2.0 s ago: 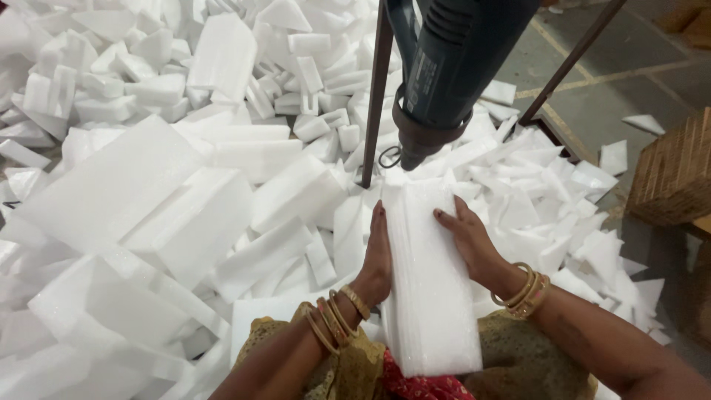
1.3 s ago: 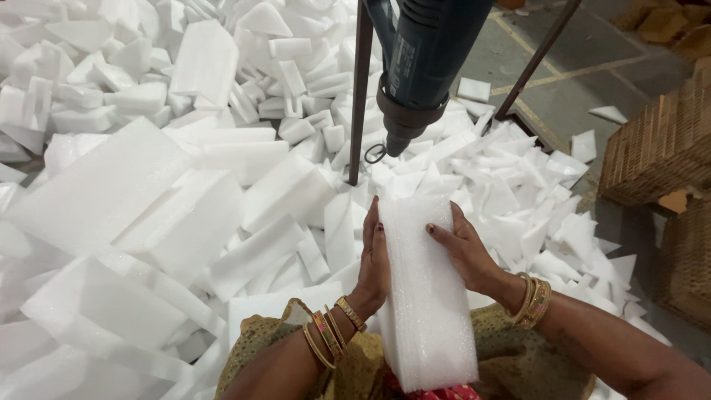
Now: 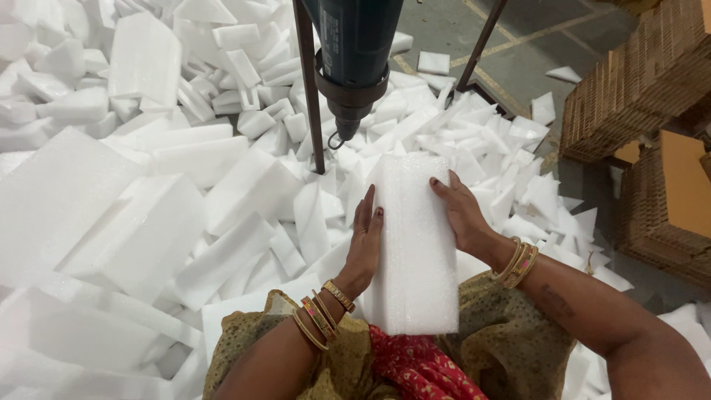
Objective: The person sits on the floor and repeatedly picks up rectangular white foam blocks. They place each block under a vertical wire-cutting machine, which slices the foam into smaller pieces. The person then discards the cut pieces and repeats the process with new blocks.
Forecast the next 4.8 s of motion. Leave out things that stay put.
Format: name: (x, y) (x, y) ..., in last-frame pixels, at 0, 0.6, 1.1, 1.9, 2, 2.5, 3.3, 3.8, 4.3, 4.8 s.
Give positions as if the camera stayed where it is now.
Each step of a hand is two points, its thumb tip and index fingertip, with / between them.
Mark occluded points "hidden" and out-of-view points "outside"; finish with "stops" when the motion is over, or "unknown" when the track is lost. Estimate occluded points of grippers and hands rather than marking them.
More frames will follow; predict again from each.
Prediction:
thick white foam block: (416, 244) (425, 219) (416, 211) (412, 207) (413, 210) (341, 253) (145, 212) (138, 228) (210, 262) (379, 281)
flat white foam slab: (256, 300) (256, 300) (256, 300) (256, 300) (256, 300) (256, 300) (256, 300) (236, 349) (325, 242) (412, 265)
left hand: (379, 211)/(372, 186) (410, 220)/(398, 186) outside/(455, 368) outside/(439, 351) (423, 384)/(432, 335) (316, 227)/(294, 217) (99, 226)/(68, 251) (86, 242)/(65, 265) (161, 239)/(142, 253) (321, 221)/(321, 233)
right hand: (432, 179)/(426, 168) (459, 162)/(460, 154) (453, 155)/(452, 148) (454, 152)/(443, 145) (449, 155)/(442, 146) (361, 206)/(344, 195) (346, 229)/(343, 217) (311, 317)/(314, 303) (380, 215)/(381, 198) (448, 288)/(442, 243)

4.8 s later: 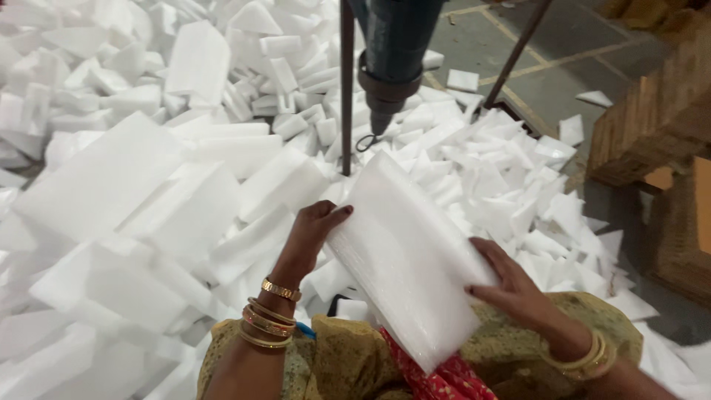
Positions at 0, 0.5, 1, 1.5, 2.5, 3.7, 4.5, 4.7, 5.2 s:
thick white foam block: (400, 272) (429, 312) (416, 303) (418, 301) (403, 274) (390, 211) (382, 280) (383, 279) (364, 258)
flat white foam slab: (438, 224) (518, 277) (472, 265) (465, 246) (450, 216) (428, 160) (423, 260) (424, 257) (395, 230)
left hand: (350, 211)/(349, 224) (412, 239)/(408, 229) (391, 234)/(390, 233) (386, 231)/(385, 234) (369, 203)/(370, 205) (357, 144)/(359, 149) (352, 203)/(348, 205) (352, 203)/(349, 205) (322, 198)/(320, 203)
right hand: (466, 284)/(462, 243) (494, 260)/(471, 224) (451, 244)/(435, 219) (445, 236)/(428, 214) (420, 206)/(403, 212) (407, 146)/(384, 157) (393, 212)/(386, 191) (392, 212)/(385, 192) (417, 199)/(401, 189)

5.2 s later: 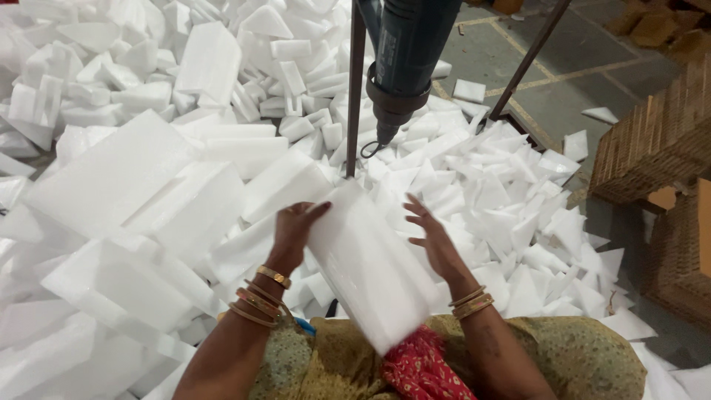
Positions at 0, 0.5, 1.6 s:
thick white foam block: (367, 270) (374, 235) (381, 311)
flat white foam slab: (398, 253) (377, 201) (389, 304)
left hand: (328, 207)/(326, 212) (314, 212)/(315, 226) (368, 210)/(387, 221)
right hand: (424, 214)/(408, 202) (453, 217)/(436, 223) (418, 244)/(408, 228)

